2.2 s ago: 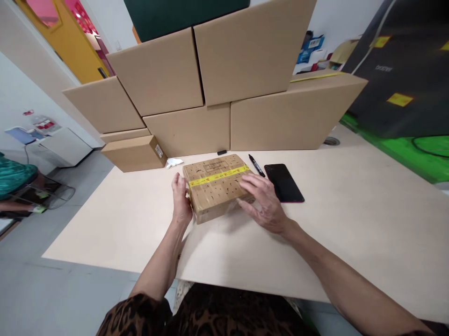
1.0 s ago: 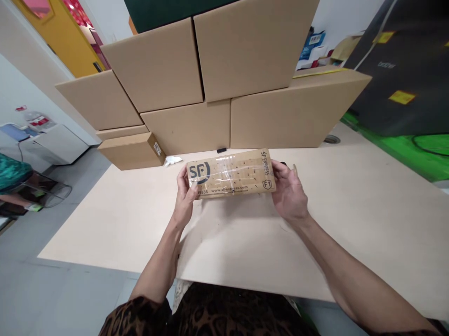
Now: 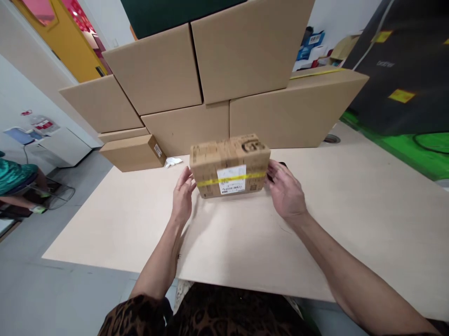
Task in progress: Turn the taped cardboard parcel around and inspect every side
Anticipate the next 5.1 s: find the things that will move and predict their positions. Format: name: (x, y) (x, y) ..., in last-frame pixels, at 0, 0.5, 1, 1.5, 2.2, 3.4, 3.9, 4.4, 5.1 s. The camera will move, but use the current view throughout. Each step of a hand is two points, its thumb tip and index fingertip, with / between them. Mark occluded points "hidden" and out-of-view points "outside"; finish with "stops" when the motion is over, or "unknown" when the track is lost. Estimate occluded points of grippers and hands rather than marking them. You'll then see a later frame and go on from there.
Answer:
SF cardboard parcel with yellow tape: (229, 167) (228, 173) (230, 182) (237, 174) (232, 154) (230, 192) (238, 193) (227, 191) (229, 170)
left hand: (192, 179)/(192, 168) (184, 175)/(195, 170) (194, 178)/(195, 175) (201, 181)/(203, 175) (210, 186)/(214, 173) unknown
right hand: (276, 167)/(267, 163) (274, 169)/(264, 164) (269, 171)/(264, 168) (275, 172)/(272, 157) (251, 180)/(250, 167) (255, 178)/(251, 156) (252, 176)/(241, 177) (259, 180)/(247, 188) (261, 183)/(249, 168)

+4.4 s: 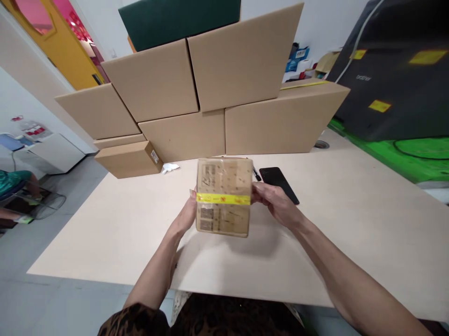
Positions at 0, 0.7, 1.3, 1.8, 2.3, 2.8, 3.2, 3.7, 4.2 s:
SF cardboard parcel with yellow tape: (224, 197) (225, 176) (227, 192) (233, 186) (214, 189) (229, 190) (218, 185) (225, 175) (219, 174)
left hand: (193, 189)/(214, 181) (206, 198)/(218, 180) (209, 213)/(194, 171) (207, 206)/(207, 175) (185, 183)/(208, 178) (212, 237)/(215, 191) (189, 193)/(210, 180) (211, 209)/(213, 178) (193, 193)/(203, 177)
right hand: (254, 185)/(243, 194) (256, 188)/(244, 174) (269, 181)/(252, 170) (257, 187)/(244, 174) (267, 187)/(242, 180) (252, 183)/(234, 183) (272, 180)/(246, 174) (274, 185)/(254, 168) (262, 197)/(248, 178)

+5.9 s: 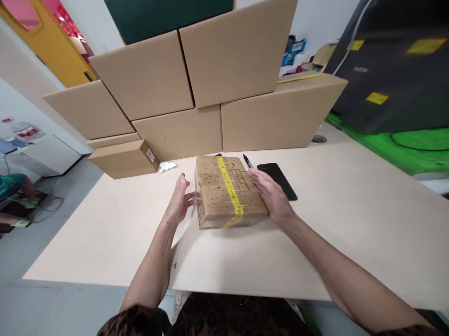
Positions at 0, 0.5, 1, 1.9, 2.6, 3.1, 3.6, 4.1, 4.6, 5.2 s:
SF cardboard parcel with yellow tape: (229, 191) (233, 186) (250, 184) (233, 180) (233, 176) (228, 180) (225, 182) (226, 171) (222, 168) (227, 185)
left hand: (183, 173)/(182, 172) (201, 198)/(202, 172) (221, 199)/(208, 182) (201, 180)/(210, 175) (209, 187)/(213, 178) (197, 181)/(195, 178) (188, 177)/(194, 179) (202, 196)/(194, 171) (211, 193)/(192, 167) (199, 198)/(179, 165)
right hand: (254, 174)/(249, 171) (244, 184)/(244, 187) (273, 164)/(271, 163) (251, 174)/(246, 174) (252, 173)/(241, 175) (250, 179)/(249, 178) (246, 177)/(241, 180) (272, 178)/(258, 162) (258, 176)/(248, 163) (275, 174)/(263, 156)

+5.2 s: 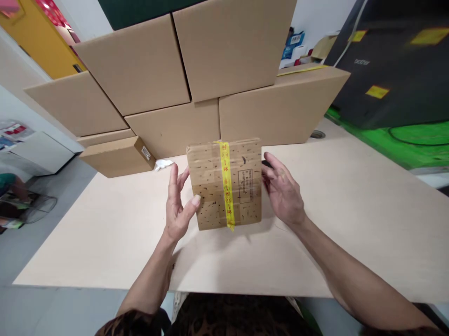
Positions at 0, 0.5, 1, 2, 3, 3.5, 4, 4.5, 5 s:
SF cardboard parcel with yellow tape: (226, 184) (223, 188) (225, 165) (218, 186) (228, 201) (219, 176) (222, 187) (223, 196) (223, 190)
right hand: (275, 171)/(262, 153) (248, 172)/(242, 167) (266, 165)/(256, 154) (251, 171)/(242, 171) (252, 169)/(246, 173) (283, 169)/(265, 162) (266, 173)/(255, 166) (257, 171)/(253, 173) (253, 169)/(249, 171)

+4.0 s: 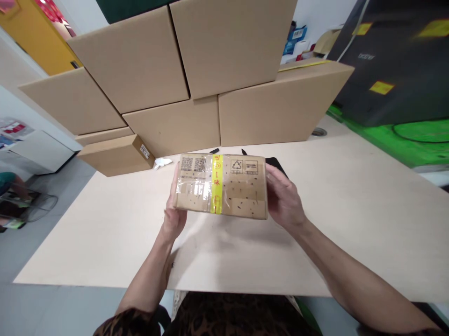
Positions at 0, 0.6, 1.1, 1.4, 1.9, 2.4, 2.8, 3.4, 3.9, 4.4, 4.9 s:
SF cardboard parcel with yellow tape: (221, 186) (223, 194) (223, 188) (217, 183) (230, 192) (228, 188) (207, 181) (217, 183) (221, 184) (224, 184) (226, 186)
black marker pen: (244, 152) (244, 152) (244, 152) (244, 152) (244, 152) (244, 152) (244, 152) (273, 145) (307, 136) (309, 163) (302, 174)
left hand: (165, 206)/(186, 166) (230, 227)/(234, 199) (212, 212)/(199, 170) (203, 193)/(178, 159) (203, 205)/(192, 168) (203, 223)/(184, 165) (187, 198)/(170, 159) (194, 204)/(178, 161) (199, 208)/(181, 161) (201, 211)/(184, 161) (203, 213)/(186, 162)
right hand: (267, 172)/(255, 165) (257, 169)/(253, 171) (253, 167)/(249, 169) (252, 167)/(246, 172) unknown

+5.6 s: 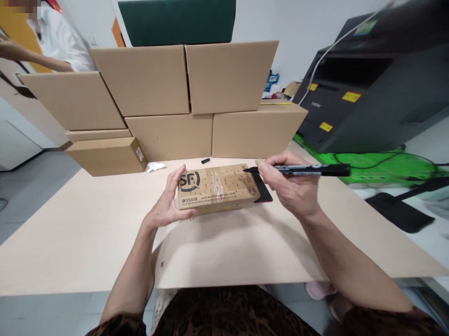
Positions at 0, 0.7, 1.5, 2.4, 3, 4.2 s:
SF cardboard parcel with yellow tape: (217, 189) (217, 188) (217, 188) (215, 187) (202, 188) (202, 188)
black marker pen: (297, 170) (276, 194) hidden (277, 195) hidden hidden
black smartphone with red edge: (262, 189) (262, 189) (256, 185) (296, 186) hidden (273, 178)
left hand: (196, 213)/(185, 166) (196, 208)/(184, 164) (196, 203)/(184, 164) (195, 198)/(178, 161) (252, 215)/(247, 198) (241, 214)/(240, 200)
right hand: (250, 165)/(258, 176) (281, 194)/(271, 195) (246, 191)/(261, 176) (290, 181)/(292, 185) (250, 186)/(252, 171) (249, 188)/(251, 174)

